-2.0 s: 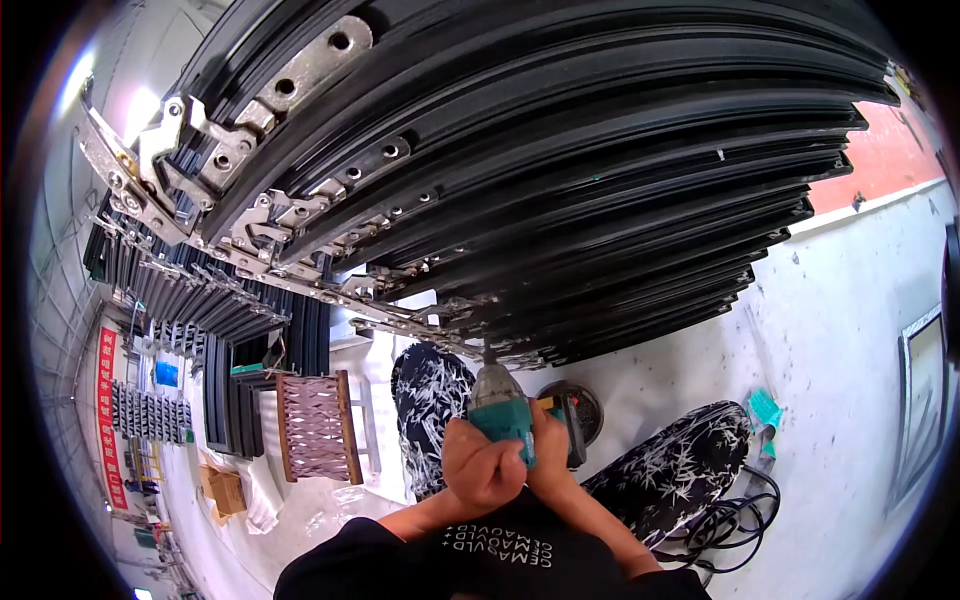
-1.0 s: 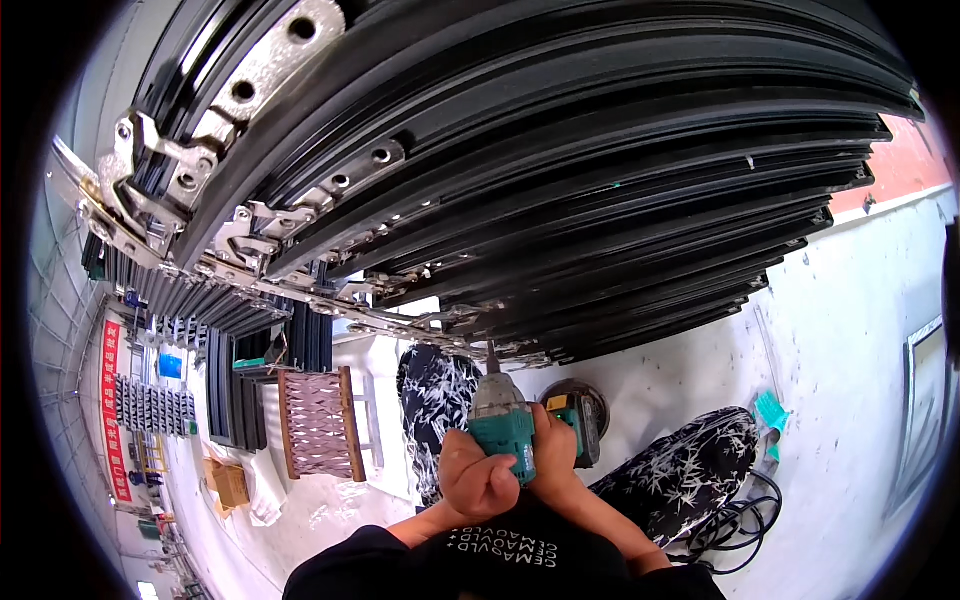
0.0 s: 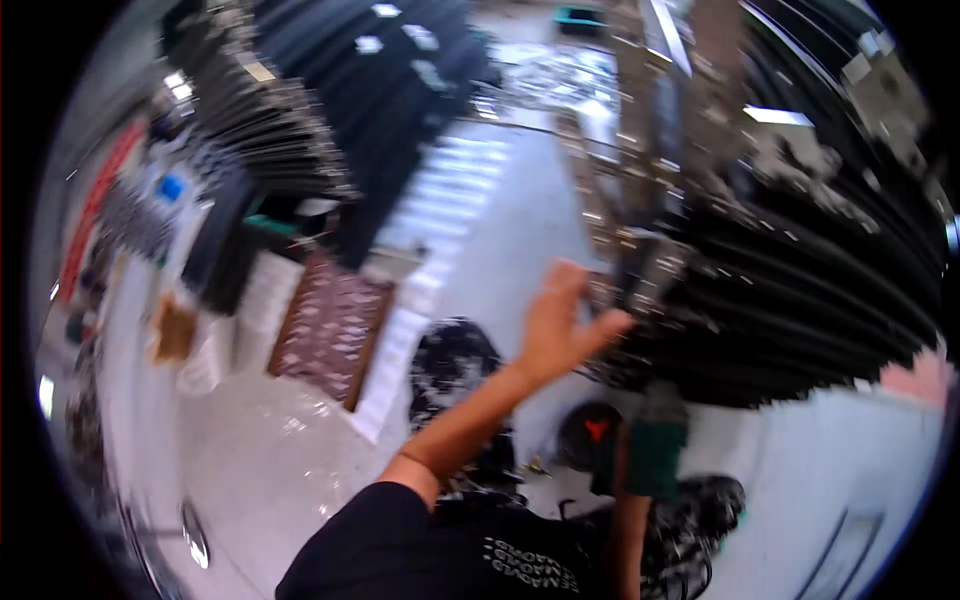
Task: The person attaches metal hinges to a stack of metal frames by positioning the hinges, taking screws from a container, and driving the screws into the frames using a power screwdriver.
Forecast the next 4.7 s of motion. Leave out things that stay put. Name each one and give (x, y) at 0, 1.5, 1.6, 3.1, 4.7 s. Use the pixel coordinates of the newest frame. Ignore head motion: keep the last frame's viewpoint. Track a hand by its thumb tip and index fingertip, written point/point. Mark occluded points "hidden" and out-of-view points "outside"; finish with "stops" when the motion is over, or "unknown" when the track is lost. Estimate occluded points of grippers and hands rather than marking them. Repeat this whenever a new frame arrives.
teal cordless power screwdriver: (654, 447) (643, 464) (641, 463) (612, 443) (618, 521)
left hand: (629, 322)/(597, 286) (640, 334)/(627, 330) (639, 333)/(625, 330) (617, 316)/(626, 314) (600, 370)/(618, 359)
right hand: (623, 427)/(640, 402) (657, 447)/(658, 422) (658, 447)/(658, 422) (642, 428)/(628, 409) (589, 501)/(602, 480)

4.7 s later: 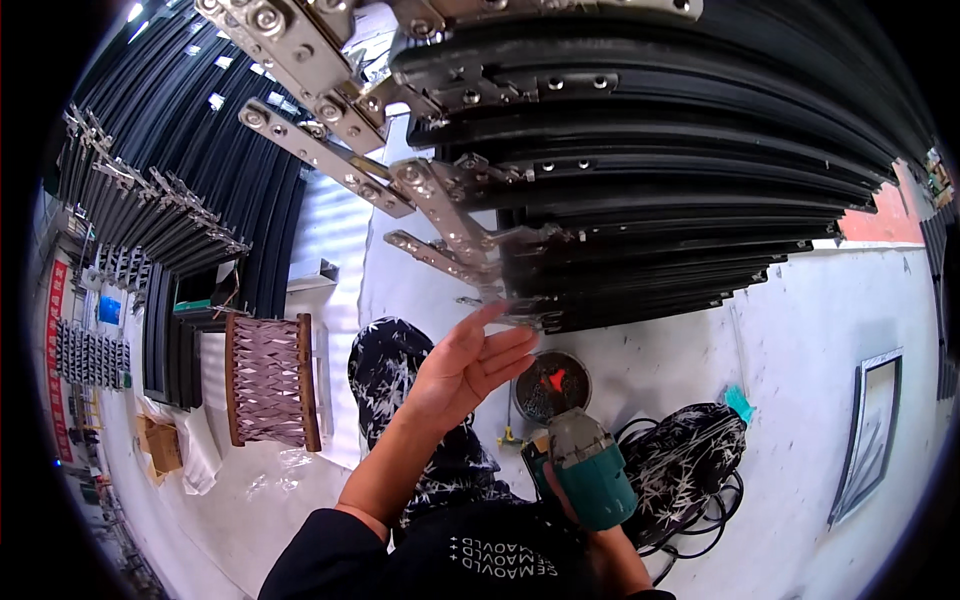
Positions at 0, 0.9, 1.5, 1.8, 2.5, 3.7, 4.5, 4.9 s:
teal cordless power screwdriver: (586, 469) (579, 455) (618, 410) (615, 386) (572, 391) (556, 389) stops
left hand: (476, 329)/(501, 309) (501, 347)/(540, 336) (388, 287)/(409, 271) (408, 258)/(422, 223) (400, 263)/(422, 229) (374, 270)/(403, 231) (378, 267)/(404, 232) (387, 264)/(401, 229)
right hand: (545, 460)/(551, 434) (581, 426)/(549, 414) (589, 406)/(585, 386) (590, 392)/(584, 375) (563, 376)/(567, 351) (558, 386)/(571, 372) (543, 380)/(555, 352) (548, 376)/(558, 360)

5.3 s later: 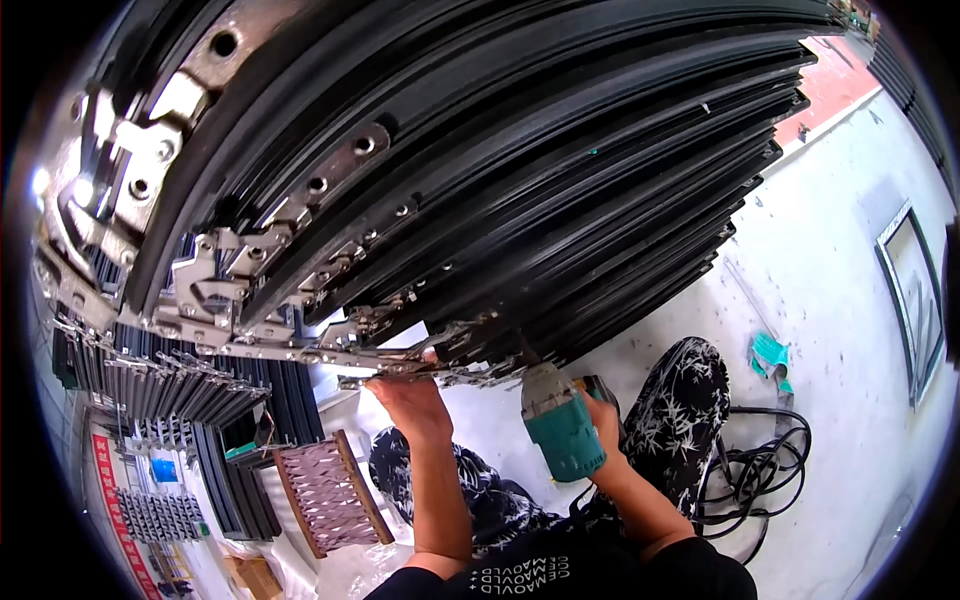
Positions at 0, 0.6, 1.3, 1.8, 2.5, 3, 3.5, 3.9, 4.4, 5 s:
teal cordless power screwdriver: (561, 424) (563, 417) (571, 409) (580, 407) (581, 411) (587, 408) (577, 413) (583, 405) (579, 409) (585, 399)
left hand: (367, 386)/(367, 346) (589, 451)/(579, 422) (516, 427)/(523, 405) (500, 366)/(519, 350) (509, 360)/(526, 345) (497, 353)/(521, 337) (516, 360)/(538, 344) (522, 368)/(539, 354) (490, 373)/(510, 353) (502, 364)/(514, 340)
right hand: (553, 418)/(553, 394) (545, 418)/(552, 386) (554, 408)/(572, 366) (560, 407)/(554, 381) (552, 400)/(579, 357) (552, 421)/(561, 382) (537, 415)/(545, 385) (537, 416)/(543, 383) (534, 410)/(534, 406) (546, 408)/(549, 406)

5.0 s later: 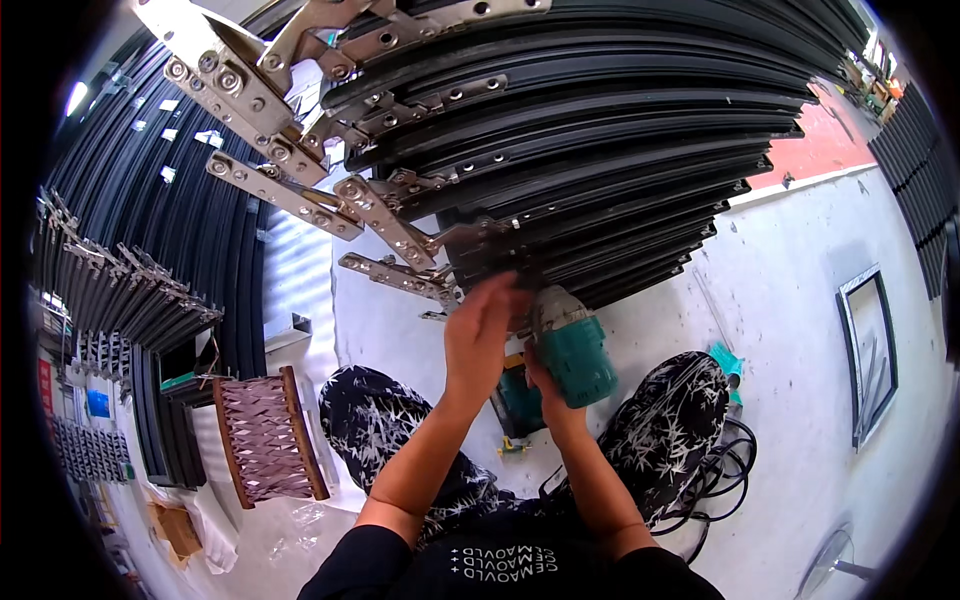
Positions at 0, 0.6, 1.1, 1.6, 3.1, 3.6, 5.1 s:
teal cordless power screwdriver: (569, 352) (561, 356) (555, 357) (550, 364) (555, 360) (560, 359) (524, 375)
left hand: (502, 294)/(515, 275) (509, 277)/(515, 253) (508, 272)/(517, 255) (512, 272)/(517, 256) (510, 275)/(516, 257) (512, 274)/(518, 255) (327, 284)/(355, 240)
right hand: (528, 357)/(531, 356) (517, 360)/(519, 356) (515, 361)/(520, 347) (504, 380)/(508, 348) (514, 364)/(525, 327) (521, 364)/(531, 331) (518, 362)/(525, 348)

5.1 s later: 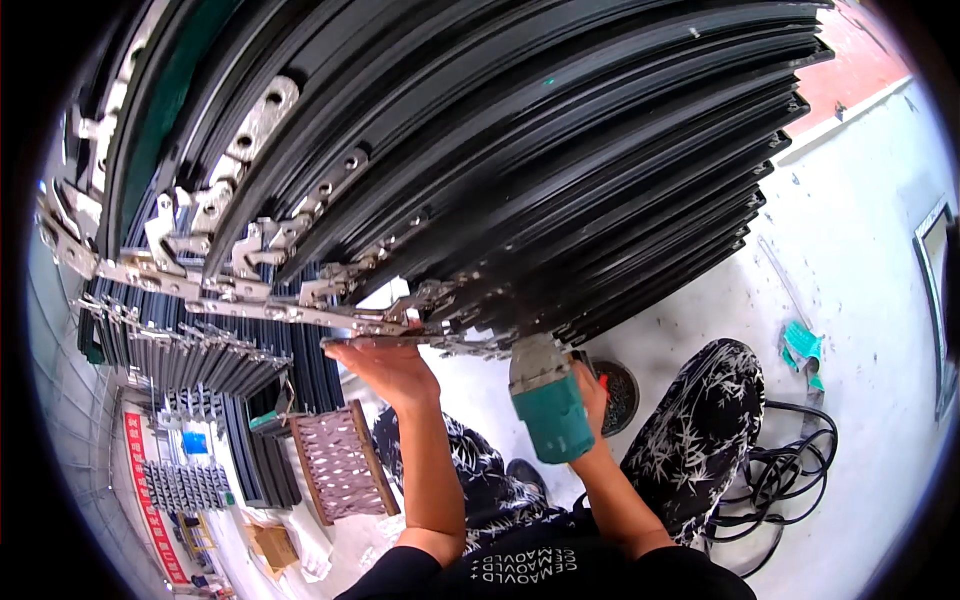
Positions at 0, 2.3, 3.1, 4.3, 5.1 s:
left hand: (324, 355)/(350, 305) (326, 360)/(348, 310) (328, 355)/(356, 308) (333, 353)/(362, 312) (326, 360)/(369, 315)

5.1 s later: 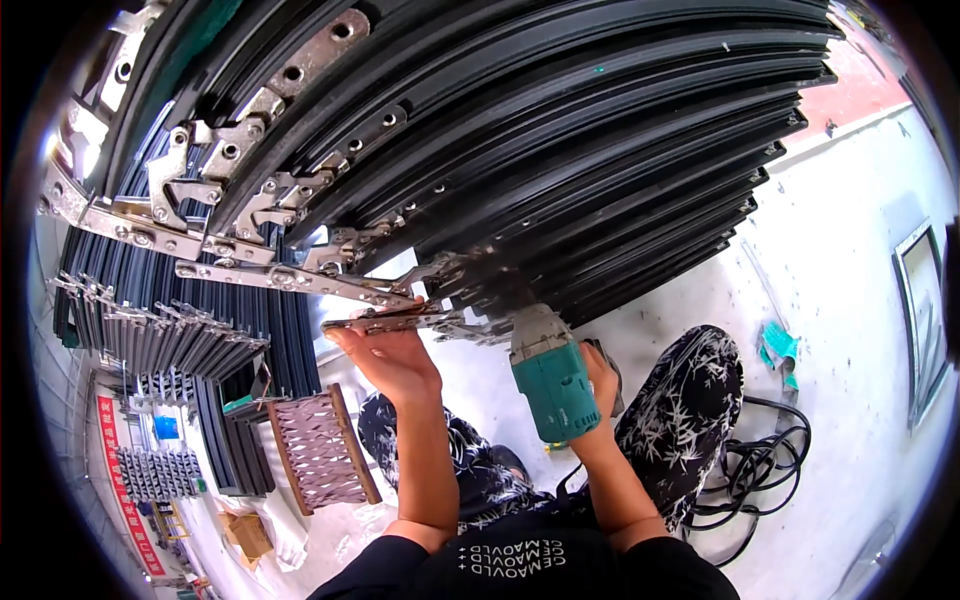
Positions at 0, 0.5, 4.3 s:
teal cordless power screwdriver: (554, 376) (556, 369) (682, 370)
left hand: (324, 338)/(370, 292) (330, 332)/(366, 290) outside
right hand: (548, 374)/(552, 354) (548, 370)/(556, 348) (661, 374)/(677, 369)

